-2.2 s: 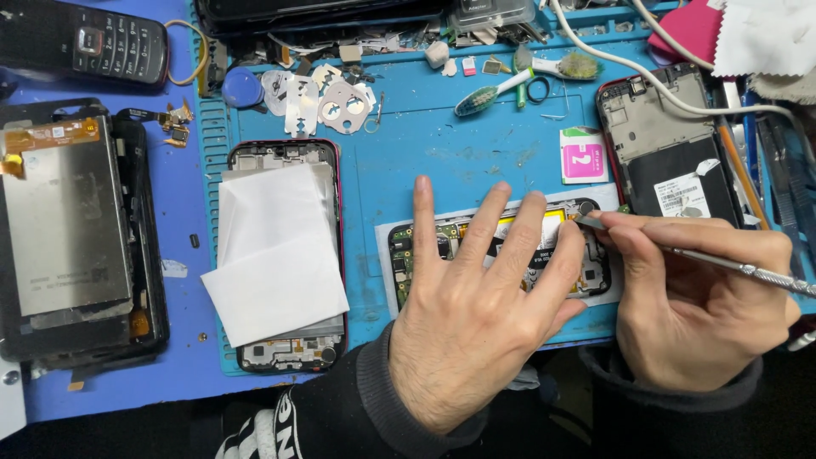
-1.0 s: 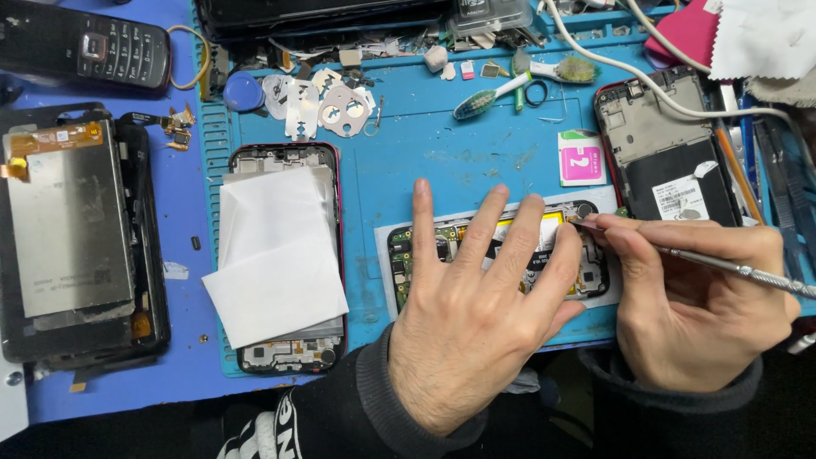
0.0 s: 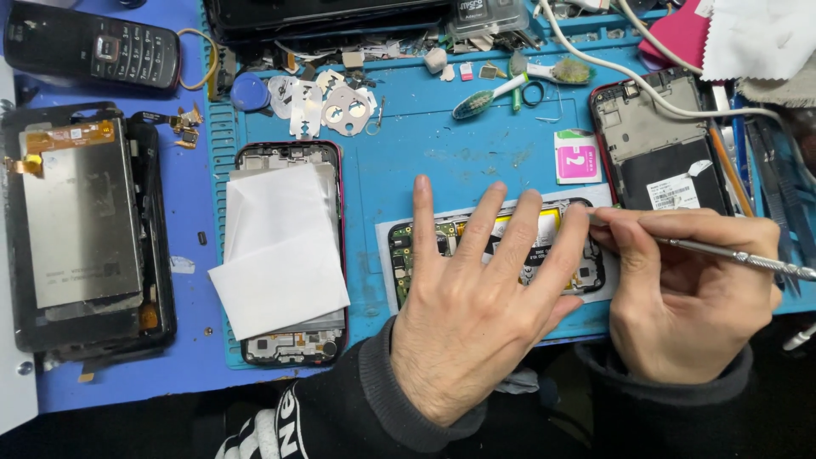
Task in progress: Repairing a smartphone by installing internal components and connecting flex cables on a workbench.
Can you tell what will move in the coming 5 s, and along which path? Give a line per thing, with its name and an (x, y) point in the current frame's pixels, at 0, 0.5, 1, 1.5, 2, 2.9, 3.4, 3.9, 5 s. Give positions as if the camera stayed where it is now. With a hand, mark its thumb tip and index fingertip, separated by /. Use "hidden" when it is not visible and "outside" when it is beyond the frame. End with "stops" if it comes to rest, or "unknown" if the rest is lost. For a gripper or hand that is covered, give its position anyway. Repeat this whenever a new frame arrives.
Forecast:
metal craft knife: (708, 250) (715, 253) (813, 318) hidden hidden hidden hidden hidden hidden
left hand: (576, 307)/(571, 216) (581, 314)/(570, 219) (588, 326)/(589, 245) unknown
right hand: (627, 211)/(670, 218) (624, 215)/(668, 218) (695, 252)/(754, 256) unknown

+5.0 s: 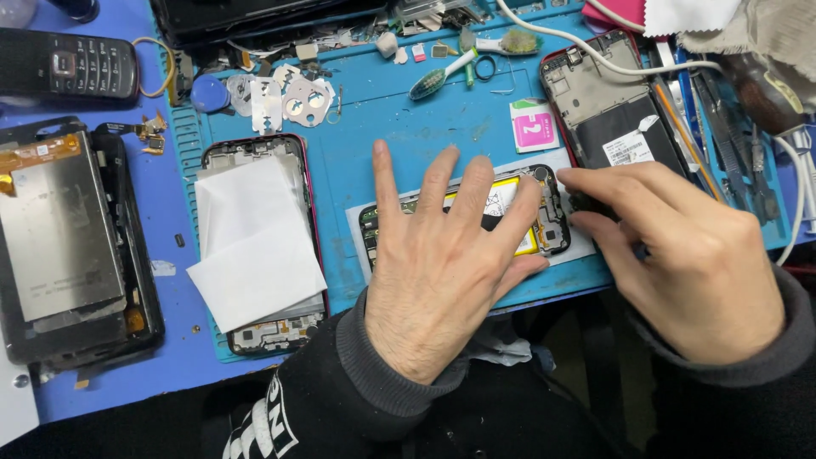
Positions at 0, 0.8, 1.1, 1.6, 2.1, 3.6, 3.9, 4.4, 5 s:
small green circuit board: hidden (558, 205) (580, 201) (553, 192) (549, 188) (542, 185) (543, 182) (551, 182) (553, 195)
left hand: (541, 266)/(531, 179) (542, 269)/(532, 180) (542, 267)/(535, 181) (543, 268)/(533, 182) (539, 270)/(532, 183) (531, 277)/(524, 186) (529, 275)/(522, 187) (546, 278)/(544, 176) (549, 270)/(552, 174)
right hand: (584, 217)/(572, 175) (586, 246)/(568, 211) (601, 243)/(600, 213) (577, 223)/(574, 196) (566, 230)/(562, 203) (556, 234)/(551, 198) (556, 242)/(546, 198) (564, 247)/(551, 206) (577, 257)/(556, 221)

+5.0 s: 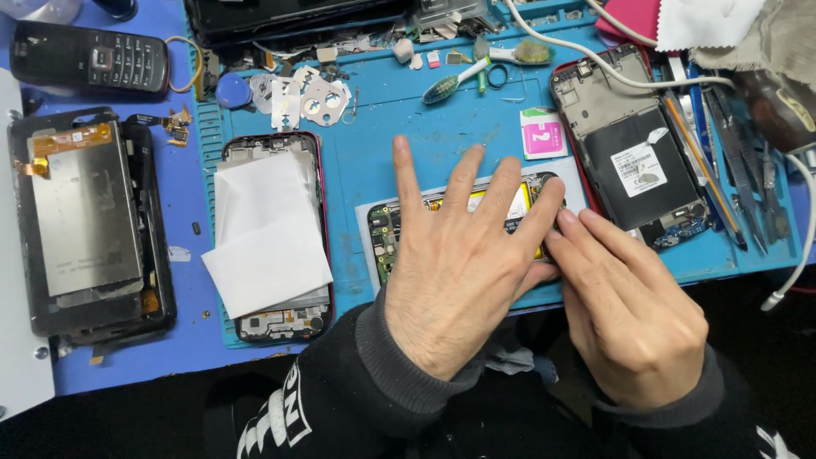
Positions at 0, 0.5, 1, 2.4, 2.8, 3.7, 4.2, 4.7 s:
small green circuit board: (556, 203) (559, 215) (549, 198) (526, 195) (526, 191) (527, 198) stops
left hand: (550, 274)/(555, 181) (551, 276)/(555, 181) (540, 279)/(539, 156) (543, 299)/(516, 214) (544, 306)/(520, 217) (541, 305)/(521, 221) (540, 301)/(515, 220) (538, 303)/(513, 223)
right hand: (578, 263)/(557, 227) (584, 253)/(573, 227) (566, 247)/(552, 216) (568, 234)/(531, 198) (568, 230)/(532, 199) (584, 237)/(537, 202) (574, 247)/(528, 207) (562, 243)/(512, 205)

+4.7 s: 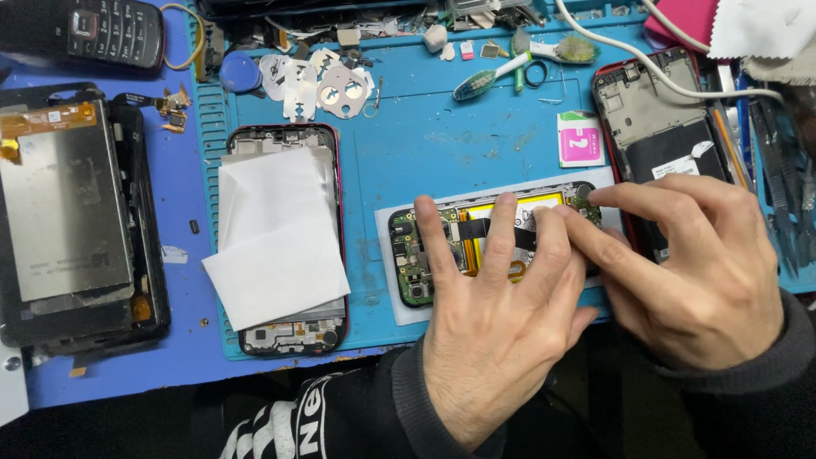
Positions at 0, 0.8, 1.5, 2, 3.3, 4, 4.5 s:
left hand: (582, 315)/(568, 229) (584, 310)/(568, 224) (585, 312)/(572, 223) (594, 319)/(591, 237) (591, 314)/(586, 231) (586, 304)/(583, 219) (591, 293)/(576, 223)
right hand: (615, 252)/(568, 210) (608, 254)/(576, 223) (604, 260)/(580, 217) (607, 262)/(603, 211) (616, 267)/(606, 222) (604, 253)/(593, 201) (608, 255)/(597, 196)

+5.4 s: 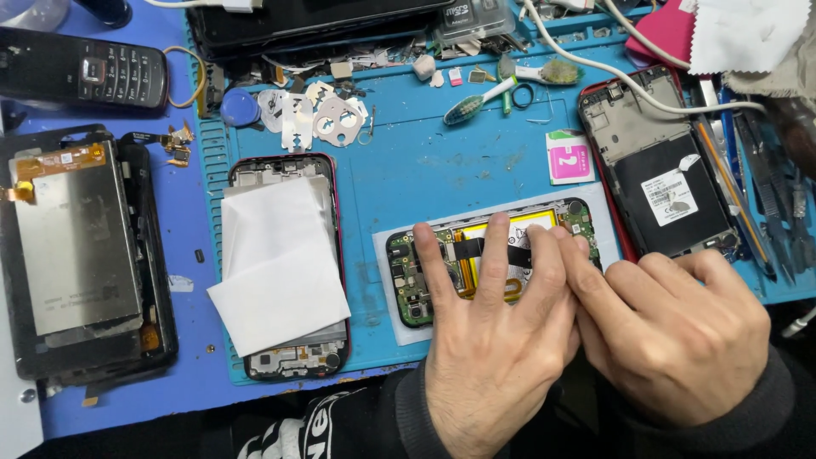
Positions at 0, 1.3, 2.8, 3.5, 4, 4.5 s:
left hand: (570, 309)/(562, 231) (587, 331)/(572, 242) (584, 328)/(569, 243) (584, 330)/(571, 242) (591, 333)/(589, 245) (591, 337)/(592, 249)
right hand: (583, 291)/(559, 231) (626, 288)/(590, 225) (607, 282)/(588, 228) (621, 269)/(597, 223) (613, 273)/(590, 220) (619, 272)/(597, 226)

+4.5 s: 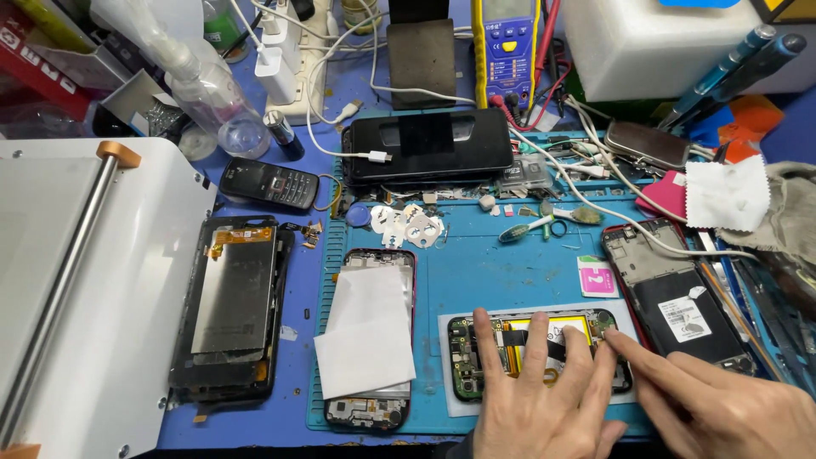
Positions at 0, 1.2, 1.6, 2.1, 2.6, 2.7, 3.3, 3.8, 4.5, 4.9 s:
left hand: (617, 433)/(604, 345) (594, 383)/(585, 319) (592, 379)/(588, 314) (588, 385)/(593, 316) (597, 390)/(582, 339) (598, 382)/(582, 340) (591, 385)/(576, 357) (600, 380)/(578, 350) (589, 396)/(578, 308) (595, 411)/(571, 306)
right hand: (645, 386)/(617, 338) (633, 365)/(599, 323) (636, 365)/(600, 324) (637, 373)/(599, 325) (628, 383)/(601, 333) (625, 384)/(606, 342) (627, 387)/(609, 350) (628, 382)/(610, 345) (624, 364)/(588, 318) (613, 370)/(588, 322)

